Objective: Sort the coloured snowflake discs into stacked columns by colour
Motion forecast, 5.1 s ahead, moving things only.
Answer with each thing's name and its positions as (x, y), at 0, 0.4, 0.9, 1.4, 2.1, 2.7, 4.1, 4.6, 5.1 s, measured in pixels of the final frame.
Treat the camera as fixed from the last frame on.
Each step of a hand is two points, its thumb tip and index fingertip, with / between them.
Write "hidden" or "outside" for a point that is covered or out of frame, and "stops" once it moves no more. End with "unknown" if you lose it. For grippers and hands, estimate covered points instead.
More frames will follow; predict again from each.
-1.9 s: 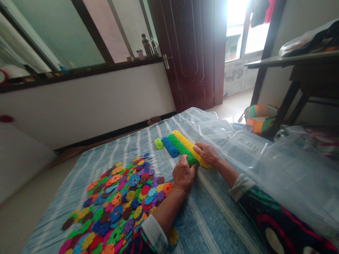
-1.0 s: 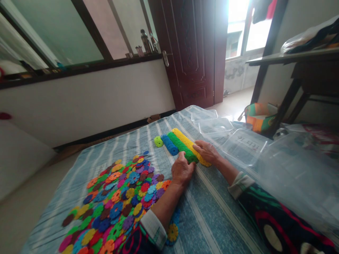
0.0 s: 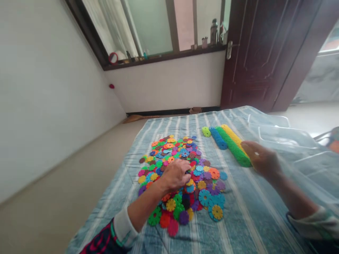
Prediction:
green snowflake disc: hidden (178, 178) (181, 176) (185, 174) (232, 156) (244, 158) (241, 159) stops
left hand: (189, 175)/(191, 174) (168, 167)/(173, 166) (161, 159)/(164, 160) stops
right hand: (244, 148)/(240, 146) (201, 183)/(197, 180) (178, 181)/(174, 179) (180, 179)/(179, 181) (232, 153)/(230, 155) (248, 157)/(245, 159) (249, 164)/(238, 156) (248, 165)/(237, 157) (247, 164)/(238, 160)

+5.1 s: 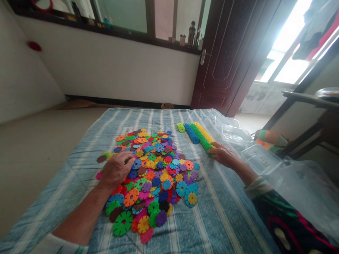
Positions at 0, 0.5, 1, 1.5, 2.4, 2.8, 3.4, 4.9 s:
green snowflake disc: (123, 224) (123, 224) (123, 224) (123, 224) (123, 224) (123, 224) (132, 211) (215, 156)
right hand: (214, 157)/(207, 155) (215, 159)/(214, 153) (215, 157)/(213, 154) (214, 158)/(209, 152) (199, 165)/(197, 164) (131, 222)/(135, 220) (131, 221)/(134, 225) (218, 159)/(215, 154)

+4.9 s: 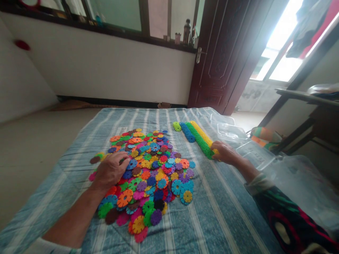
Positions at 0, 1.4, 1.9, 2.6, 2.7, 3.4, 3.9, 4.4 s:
green snowflake disc: (135, 184) (135, 184) (133, 187) (209, 152) (211, 153) stops
right hand: (213, 157)/(210, 152) (145, 187)/(150, 187) (134, 193)/(134, 187) (209, 152)/(209, 155) (212, 153)/(211, 155) (213, 153)/(210, 151) (212, 158)/(211, 153) (212, 157)/(210, 153)

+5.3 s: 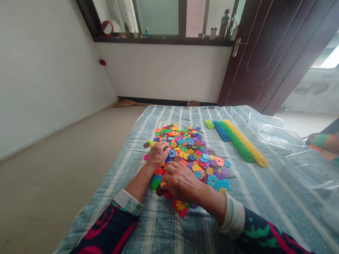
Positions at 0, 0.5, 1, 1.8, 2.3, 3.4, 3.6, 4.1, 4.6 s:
left hand: (168, 148)/(170, 150) (168, 147)/(170, 148) (169, 147)/(170, 148) (168, 144)/(169, 144) (169, 144)/(169, 144) (167, 143)/(165, 144) stops
right hand: (163, 186)/(167, 186) (168, 175)/(169, 174) (187, 172)/(186, 167) (200, 162)/(199, 161) (181, 188)/(180, 188) (192, 185)/(191, 184) (181, 188)/(181, 188) (155, 180)/(156, 180) (166, 176)/(166, 181)

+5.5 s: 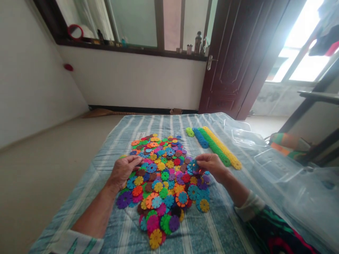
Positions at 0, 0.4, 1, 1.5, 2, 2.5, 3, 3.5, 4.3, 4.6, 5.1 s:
teal-blue snowflake disc: (195, 166) (196, 161) (200, 157) (199, 158) (197, 159) (196, 159) (197, 161) (199, 159) (196, 164) (194, 163) (194, 162)
blue snowflake disc: (170, 152) (170, 152) (170, 152) (170, 152) (170, 152) (170, 152) (170, 152) (170, 152) (171, 149) (194, 143) (206, 142)
left hand: (143, 159)/(143, 159) (144, 159)/(143, 160) (144, 159)/(143, 159) (143, 159)/(143, 160) (143, 159)/(142, 159) (143, 158)/(142, 159) (146, 159)/(145, 160) (159, 158)/(159, 160) (172, 148)/(172, 147) (193, 144)/(194, 142) (204, 142)/(207, 143)
right hand: (196, 163)/(195, 163) (198, 161)/(197, 160) (203, 154)/(203, 155) (202, 156)/(202, 156) (200, 157)/(198, 157) (200, 159)/(196, 157) (201, 159)/(199, 158) (202, 157)/(201, 156) (199, 162)/(196, 161) (198, 161)/(193, 160) (198, 161)/(192, 159)

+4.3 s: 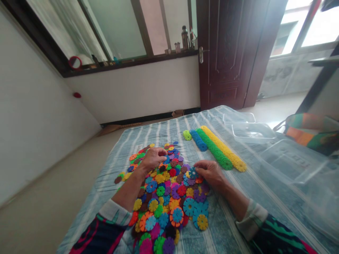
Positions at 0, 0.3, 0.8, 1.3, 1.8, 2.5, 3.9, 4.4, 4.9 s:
blue snowflake disc: (166, 159) (189, 150) (204, 145) (203, 146) (204, 145) (204, 147) (204, 147) (204, 147) hidden
blue snowflake disc: (151, 187) (151, 187) (151, 187) (151, 187) (151, 187) (151, 187) (149, 194) (179, 157) (201, 146)
left hand: (166, 159)/(168, 157) (188, 150)/(190, 147) (202, 144)/(205, 145) (202, 148)/(200, 143) (203, 147)/(201, 144) (148, 184)/(146, 188) (150, 193)/(145, 192) (177, 156)/(177, 158) (198, 144)/(200, 145)

